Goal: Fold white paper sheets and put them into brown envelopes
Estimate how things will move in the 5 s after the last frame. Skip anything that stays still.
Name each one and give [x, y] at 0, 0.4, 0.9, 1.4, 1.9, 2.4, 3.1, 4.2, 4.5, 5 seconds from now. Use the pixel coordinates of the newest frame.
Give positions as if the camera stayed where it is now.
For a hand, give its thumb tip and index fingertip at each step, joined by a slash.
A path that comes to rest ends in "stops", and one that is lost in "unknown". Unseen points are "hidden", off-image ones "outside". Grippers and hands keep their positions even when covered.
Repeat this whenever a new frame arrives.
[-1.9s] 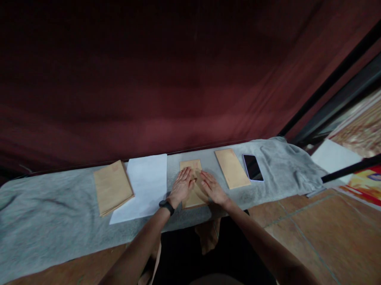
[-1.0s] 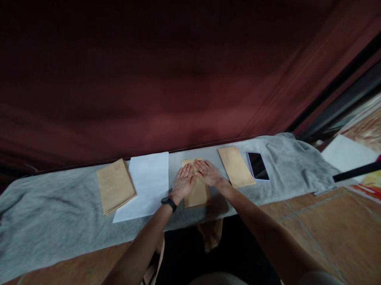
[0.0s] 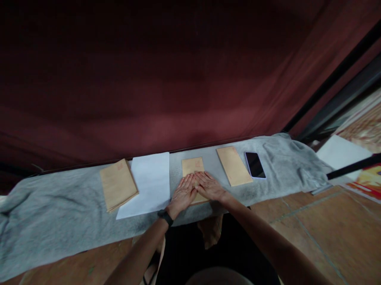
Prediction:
left hand: [196, 189]/[196, 177] [196, 197]/[196, 184] [195, 209]/[197, 195] [191, 204]/[197, 199] [188, 203]/[194, 200] [187, 207]/[194, 200] [204, 216]/[204, 201] [205, 219]/[203, 201] [205, 219]/[201, 204] [198, 217]/[199, 200]
right hand: [197, 188]/[194, 176] [197, 195]/[194, 182] [198, 208]/[194, 194] [202, 200]/[196, 198] [192, 217]/[189, 204] [208, 211]/[203, 199] [210, 210]/[204, 199] [193, 185]/[188, 177] [194, 199]/[188, 190] [197, 216]/[196, 198]

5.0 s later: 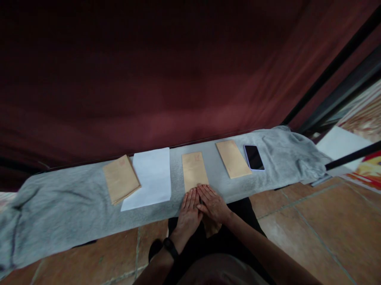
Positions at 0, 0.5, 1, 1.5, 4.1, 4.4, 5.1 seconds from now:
left hand: [198, 208]/[199, 192] [197, 206]/[191, 190] [203, 199]/[199, 185] [205, 190]/[200, 176] [183, 185]/[172, 180] [183, 186]/[180, 181] [207, 190]/[208, 182]
right hand: [197, 207]/[196, 190] [202, 205]/[202, 189] [205, 203]/[205, 188] [205, 203]/[204, 189] [216, 179]/[216, 174] [217, 182]/[216, 176] [213, 189]/[210, 189]

